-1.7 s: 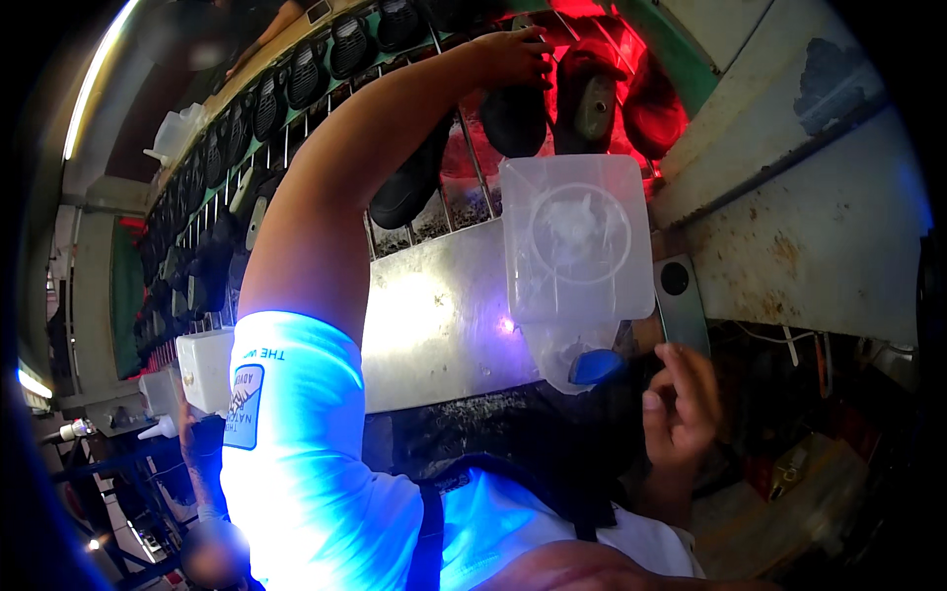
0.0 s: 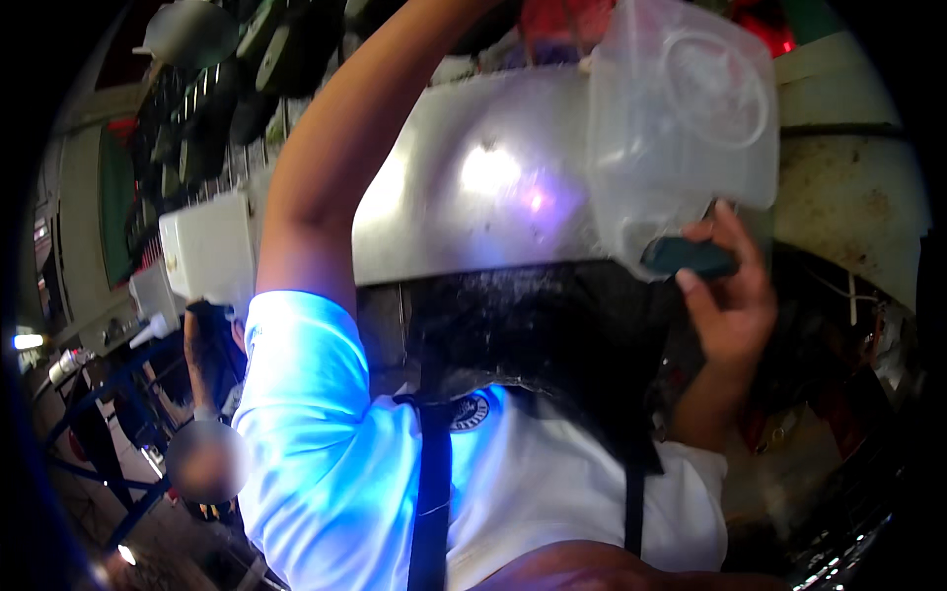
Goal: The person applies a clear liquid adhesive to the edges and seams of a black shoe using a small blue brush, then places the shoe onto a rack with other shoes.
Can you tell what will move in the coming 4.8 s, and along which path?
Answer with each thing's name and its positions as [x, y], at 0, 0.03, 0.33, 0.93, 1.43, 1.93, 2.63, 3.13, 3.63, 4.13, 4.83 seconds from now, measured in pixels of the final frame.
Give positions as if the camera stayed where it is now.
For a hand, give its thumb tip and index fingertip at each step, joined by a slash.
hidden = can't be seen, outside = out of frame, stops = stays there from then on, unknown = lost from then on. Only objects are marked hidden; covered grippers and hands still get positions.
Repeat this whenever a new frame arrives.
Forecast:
small blue-green brush: [688, 259] [680, 262] [691, 276] [676, 312] [579, 288] [701, 294] [712, 280] [679, 252] [672, 244] [694, 254] [700, 284]
black shoe on a last: hidden hidden hidden hidden hidden [343, 6] [306, 39] [335, 172] [345, 168] [336, 190] [437, 302]
left hand: outside outside [453, 207]/[448, 220] [455, 224]/[462, 214] [454, 225]/[462, 219] [362, 27]/[353, 13] [328, 24]/outside [388, 212]/[353, 162] [406, 224]/[379, 191] [403, 218]/[393, 202] [366, 339]/[408, 249]
right hand: [673, 274]/[709, 211] [674, 271]/[705, 207] [684, 268]/[708, 240] [687, 256]/[701, 281] [600, 262]/[599, 261] [710, 273]/[713, 262] [716, 280]/[729, 250] [677, 241]/[687, 222] [665, 232]/[686, 216] [700, 239]/[704, 229] [732, 287]/[722, 267]

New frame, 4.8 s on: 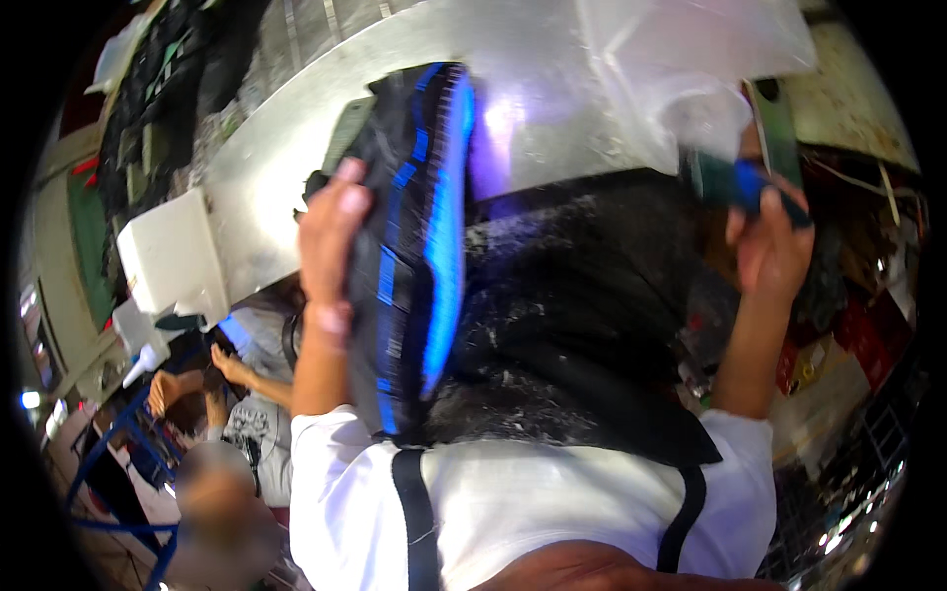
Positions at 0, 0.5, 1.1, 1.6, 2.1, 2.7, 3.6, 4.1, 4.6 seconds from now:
small blue-green brush: [743, 186] [530, 202] [541, 250] [545, 187] [554, 132] [553, 214] [579, 322] [579, 386] [623, 364]
black shoe on a last: [411, 244] [423, 234] [417, 228] [416, 221] [421, 221] [415, 222] [431, 242] [440, 262] [456, 273]
left hand: [321, 311]/[365, 185] [424, 301]/[387, 306] [429, 287]/[377, 303] [427, 292]/[380, 317] [429, 322]/[396, 306] [437, 285]/[389, 312] [426, 288]/[428, 290] [424, 254]/[422, 254] [427, 218]/[422, 204]
right hand: [773, 191]/[755, 171] [562, 221]/[533, 181] [543, 266]/[536, 212] [546, 201]/[539, 173] [548, 139]/[547, 112] [553, 235]/[543, 194] [568, 328]/[572, 286] [589, 395]/[597, 350] [643, 392]/[631, 341]

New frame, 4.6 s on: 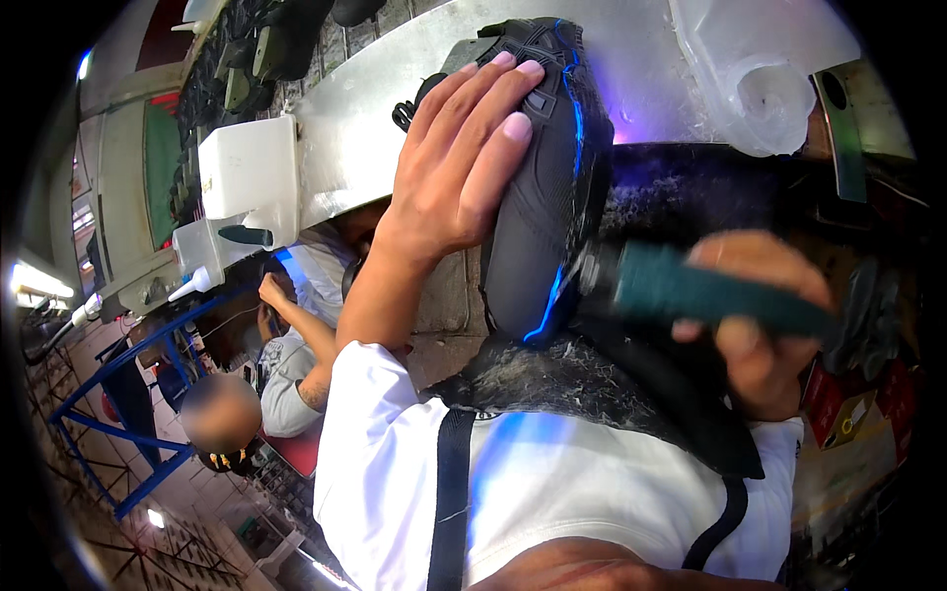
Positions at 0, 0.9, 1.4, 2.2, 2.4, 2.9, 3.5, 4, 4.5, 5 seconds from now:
small blue-green brush: [703, 293] [760, 383] [887, 239] [700, 90] hidden [736, 10] [653, 58] [653, 72] [629, 42] outside
black shoe on a last: [545, 185] [585, 131] [618, 50] outside outside [524, 2] [492, 34] [490, 36] [481, 19] [489, 3]
left hand: [522, 137]/[521, 114] [546, 102]/[543, 10] [587, 104]/outside [499, 93]/outside [492, 89]/outside [499, 69]/outside [515, 31]/outside [489, 36]/outside [514, 49]/outside [502, 58]/outside
right hand: [720, 329]/[712, 267] [761, 389]/[798, 336] [876, 302]/[911, 243] [735, 117]/[707, 68] unknown

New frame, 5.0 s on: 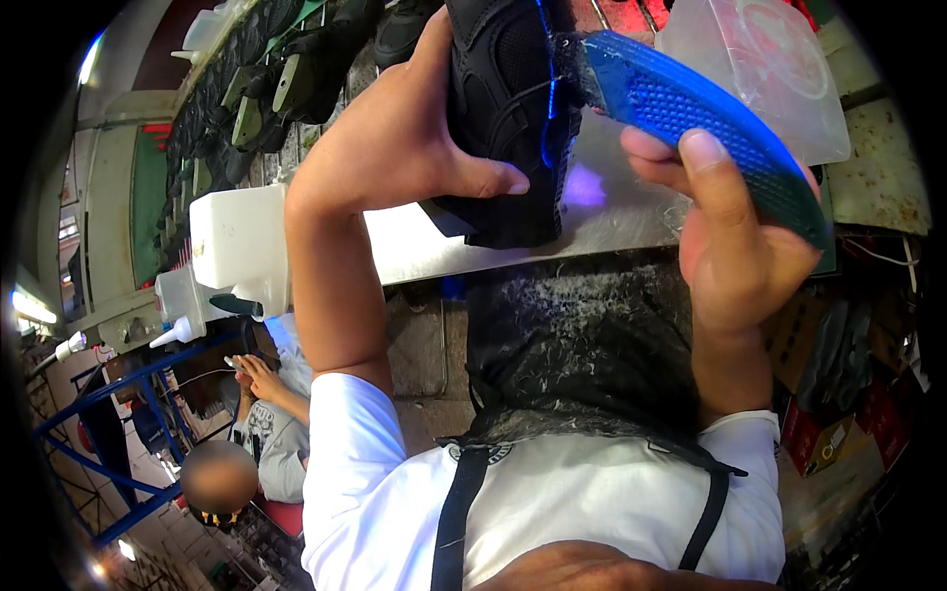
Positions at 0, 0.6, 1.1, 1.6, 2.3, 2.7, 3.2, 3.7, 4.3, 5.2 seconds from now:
small blue-green brush: [703, 126] [814, 70] [777, 225] [778, 234] [696, 235] [759, 254] [719, 358] [723, 355] [756, 387] [875, 335]
black shoe on a last: [506, 118] [519, 110] [430, 131] [409, 136] [543, 268] [543, 275] [544, 274] [538, 283] [529, 261] [533, 220]
left hand: [515, 180]/[501, 35] [515, 196]/[501, 32] [502, 250]/[430, 157] [456, 252]/[403, 163] [477, 242]/[505, 99] [486, 260]/[517, 94] [483, 265]/[510, 90] [508, 242]/[512, 81] [472, 179]/[497, 103] [453, 189]/[508, 192]
right hand: [698, 141]/[669, 104] [755, 12]/outside [773, 229]/[787, 210] [789, 228]/[783, 224] [721, 289]/[712, 218] [761, 296]/[765, 223] [714, 379]/[727, 337] [734, 390]/[725, 339] [747, 424]/[750, 352] [868, 345]/[862, 303]

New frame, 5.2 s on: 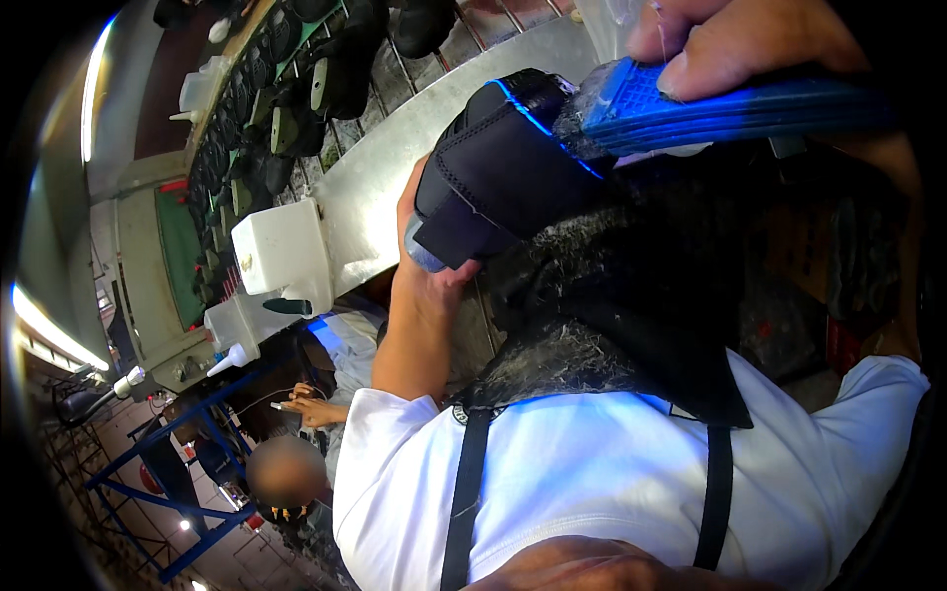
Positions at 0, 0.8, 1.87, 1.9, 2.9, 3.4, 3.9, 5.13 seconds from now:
small blue-green brush: [718, 109] [700, 70] [583, 94] [583, 106] [654, 84] [665, 101] [795, 130] [725, 176]
black shoe on a last: [496, 170] [487, 187] [504, 208] [500, 210] [446, 187] [447, 201] [334, 53] hidden
left hand: [431, 164]/[469, 154] [484, 219]/[526, 225] [403, 179]/[449, 139] [396, 180]/[442, 137] [407, 182]/[442, 189] [404, 187]/[448, 173] [375, 57]/[345, 23] outside
right hand: [720, 121]/[679, 92] [708, 109]/[675, 88] [645, 101]/[592, 86] [632, 125]/[586, 92] [702, 122]/[620, 74] [688, 120]/[653, 84] [795, 155]/[804, 112] [739, 178]/[722, 146]

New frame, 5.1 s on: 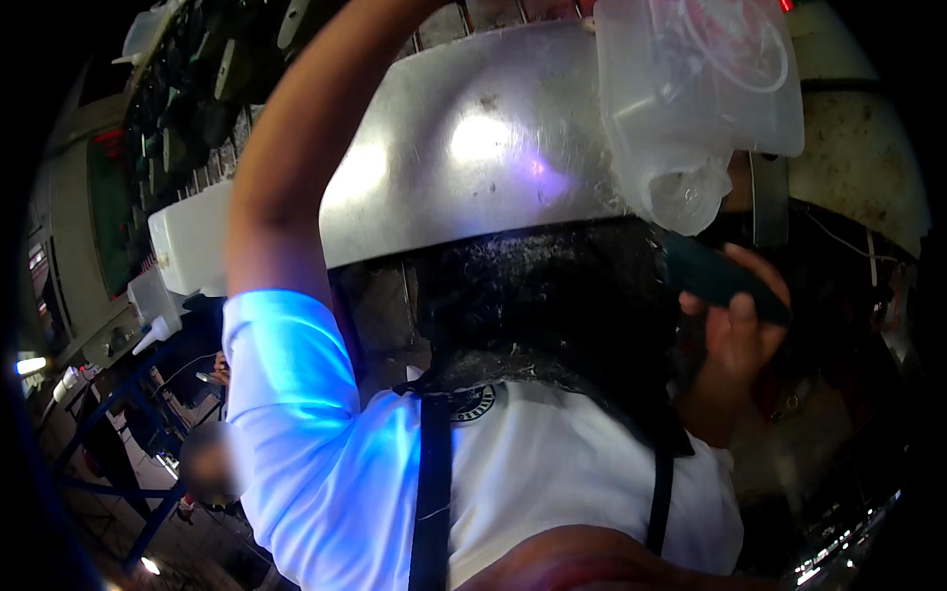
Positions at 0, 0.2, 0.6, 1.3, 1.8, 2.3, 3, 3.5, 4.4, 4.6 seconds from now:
small blue-green brush: [721, 276] [666, 259] [600, 216] [793, 40] [806, 65] [793, 52] [790, 64] [812, 120] [721, 185] [711, 202]
black shoe on a last: hidden hidden hidden [311, 5] outside outside outside outside hidden hidden
black shoe on a last: hidden hidden hidden [270, 41] [270, 41] [270, 41] outside [253, 92] [336, 119] [309, 136]
left hand: outside [467, 37]/[466, 20] [468, 39]/[478, 28] [433, 41]/[435, 18] outside outside outside [162, 44]/[174, 19] [412, 271]/[269, 88] [415, 241]/[328, 108]
right hand: [736, 291]/[728, 239] [687, 259]/[674, 233] [595, 213]/[597, 201] unknown

